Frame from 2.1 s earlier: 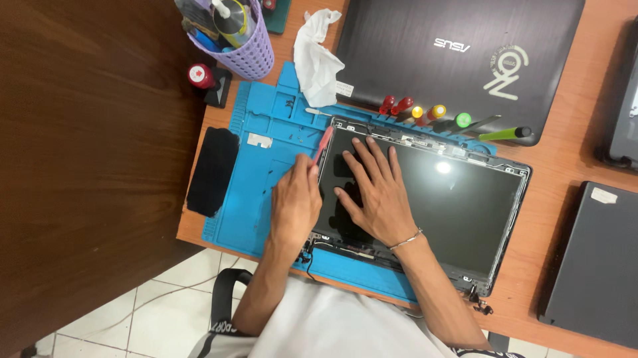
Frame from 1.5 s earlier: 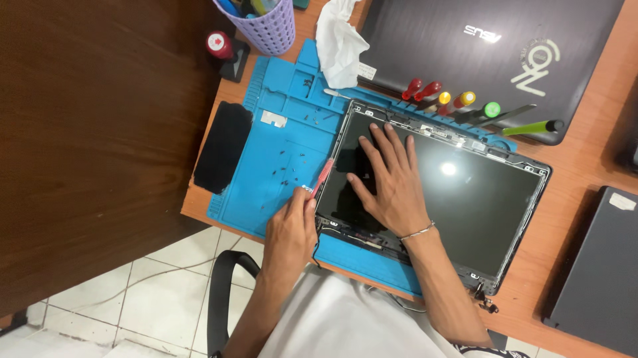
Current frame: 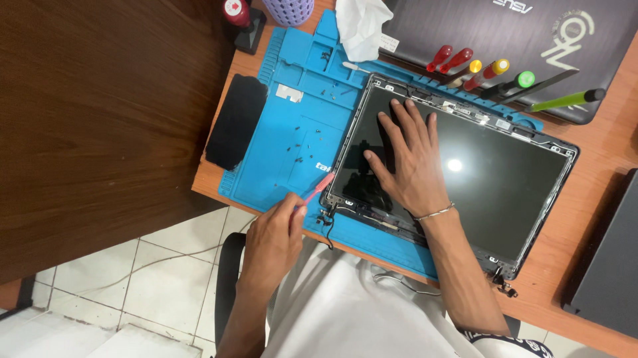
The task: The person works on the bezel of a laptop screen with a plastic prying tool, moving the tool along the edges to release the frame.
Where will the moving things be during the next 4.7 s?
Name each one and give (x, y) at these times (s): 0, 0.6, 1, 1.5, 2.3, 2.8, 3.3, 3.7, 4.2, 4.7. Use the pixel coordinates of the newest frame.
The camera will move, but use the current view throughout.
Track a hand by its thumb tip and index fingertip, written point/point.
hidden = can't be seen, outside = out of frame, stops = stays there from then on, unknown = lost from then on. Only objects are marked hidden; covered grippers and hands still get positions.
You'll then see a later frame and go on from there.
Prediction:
pink toothbrush: (307, 199) (312, 194) (308, 199) (299, 212) (290, 211) (289, 202) (303, 201) (307, 203) (308, 204) (308, 211)
left hand: (303, 207)/(300, 210) (307, 202)/(305, 204) (303, 205)/(301, 207) (292, 216)/(284, 220) (282, 210)/(281, 214) (285, 203)/(281, 204) (299, 198)/(297, 200) (304, 200)/(298, 204) (305, 202)/(300, 205) (293, 211)/(294, 213)
right hand: (368, 154)/(381, 113) (368, 154)/(382, 114) (362, 151)/(374, 109) (365, 155)/(376, 116) (354, 214)/(357, 153) (356, 232)/(347, 162) (352, 223)/(348, 161) (363, 230)/(360, 170) (362, 233)/(367, 174) (363, 223)/(367, 176)

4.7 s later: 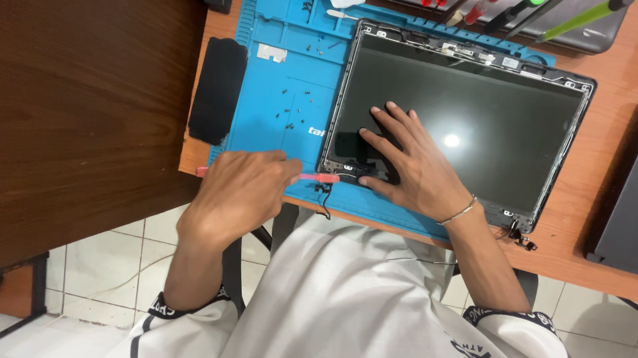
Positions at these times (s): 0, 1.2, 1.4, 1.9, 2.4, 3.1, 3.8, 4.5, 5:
pink toothbrush: (299, 176) (308, 165) (308, 163) (303, 167) (309, 168) (300, 175) (314, 176) (318, 172) (326, 175)
left hand: (283, 177)/(285, 179) (298, 165)/(303, 162) (300, 164)/(304, 163) (299, 167)/(301, 162) (305, 169)/(305, 170) (294, 175)/(294, 175) (310, 172)/(308, 175) (313, 170)/(310, 175) (320, 174)/(320, 174)
right hand: (363, 184)/(362, 131) (368, 178)/(365, 135) (369, 179)/(365, 135) (375, 170)/(369, 135) (378, 169)/(373, 135) (377, 168)/(374, 132) stops

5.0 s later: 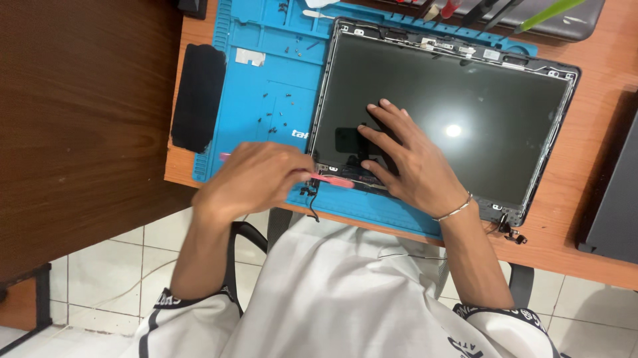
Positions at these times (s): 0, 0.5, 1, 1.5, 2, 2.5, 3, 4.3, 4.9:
pink toothbrush: (312, 176) (318, 181) (285, 170) (291, 180) (265, 169) (297, 169) (302, 178) (311, 180) (320, 182)
left hand: (306, 176)/(307, 175) (313, 183)/(305, 184) (276, 170)/(278, 171) (289, 181)/(286, 181) (260, 170)/(262, 171) (290, 170)/(291, 169) (292, 178)/(294, 175) (307, 177)/(307, 179) (314, 180)/(307, 181)
right hand: (365, 165)/(359, 129) (365, 166)/(360, 128) (365, 167)/(359, 129) (365, 166)/(358, 129) (365, 166)/(360, 128) (370, 169)/(366, 133) (401, 184)/(404, 155) (405, 188)/(408, 163) (406, 186)/(408, 161)

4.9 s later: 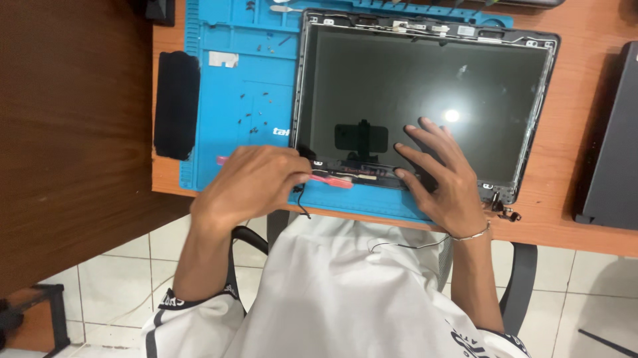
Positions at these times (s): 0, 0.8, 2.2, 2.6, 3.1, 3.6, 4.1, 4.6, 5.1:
pink toothbrush: (311, 177) (280, 176) (338, 189) (353, 191) (319, 133) (314, 125) (345, 95) (352, 94) (347, 98)
left hand: (304, 175)/(299, 177) (269, 174)/(271, 175) (312, 201)/(328, 182) (329, 201)/(343, 187) (320, 135)/(316, 132) (316, 127)/(316, 130) (346, 95)/(340, 89) (352, 93)/(347, 91) (348, 96)/(343, 97)
right hand: (398, 172)/(398, 147) (399, 173)/(399, 148) (420, 189)/(422, 163) (422, 196)/(427, 162) (461, 162)/(500, 107) (487, 164)/(522, 94) (484, 168)/(518, 109) (487, 152)/(518, 97) (474, 149)/(514, 89)

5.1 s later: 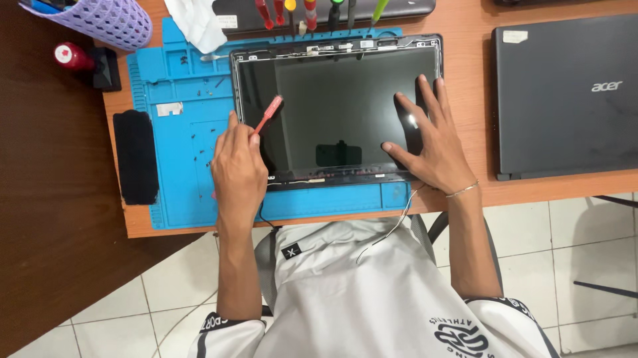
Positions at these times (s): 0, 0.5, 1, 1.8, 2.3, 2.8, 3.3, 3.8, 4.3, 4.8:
pink toothbrush: (256, 130) (258, 132) (259, 128) (284, 177) (292, 199) (282, 192) (287, 210) (284, 221) (266, 223) (265, 226)
left hand: (256, 128)/(253, 129) (256, 128)/(254, 129) (257, 125)/(255, 128) (272, 182)/(278, 179) (289, 198)/(284, 200) (275, 197)/(276, 194) (280, 218)/(280, 214) (279, 227)/(278, 223) (262, 229)/(262, 228) (262, 233)/(262, 233)
right hand: (378, 147)/(394, 92) (381, 151)/(397, 99) (381, 149)/(396, 97) (342, 181)/(336, 121) (346, 203)/(342, 150) (346, 199)/(342, 147) (341, 196)/(336, 157) (336, 204)/(327, 180) (334, 199)/(328, 183) (333, 198)/(326, 182)

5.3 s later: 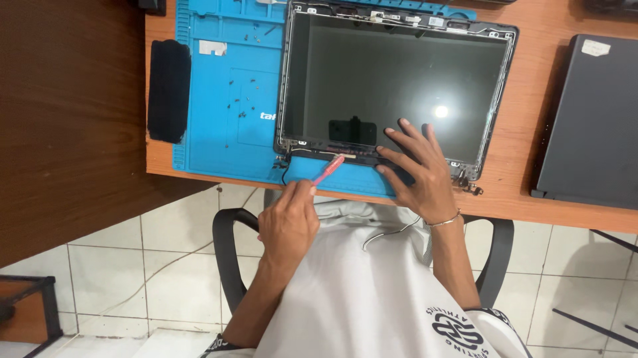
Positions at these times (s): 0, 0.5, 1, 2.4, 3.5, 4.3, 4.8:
pink toothbrush: (314, 183) (288, 182) (303, 184) (309, 157) (322, 150) (339, 156) (338, 155)
left hand: (310, 190)/(309, 189) (286, 183)/(286, 177) (303, 188)/(302, 188) (291, 163)/(307, 150) (303, 153)/(318, 148) (318, 159)/(331, 153) (325, 158)/(330, 153)
right hand: (378, 166)/(376, 148) (379, 169)/(379, 151) (381, 170)/(381, 152) (391, 168)/(390, 150) (405, 169)/(410, 148) stops

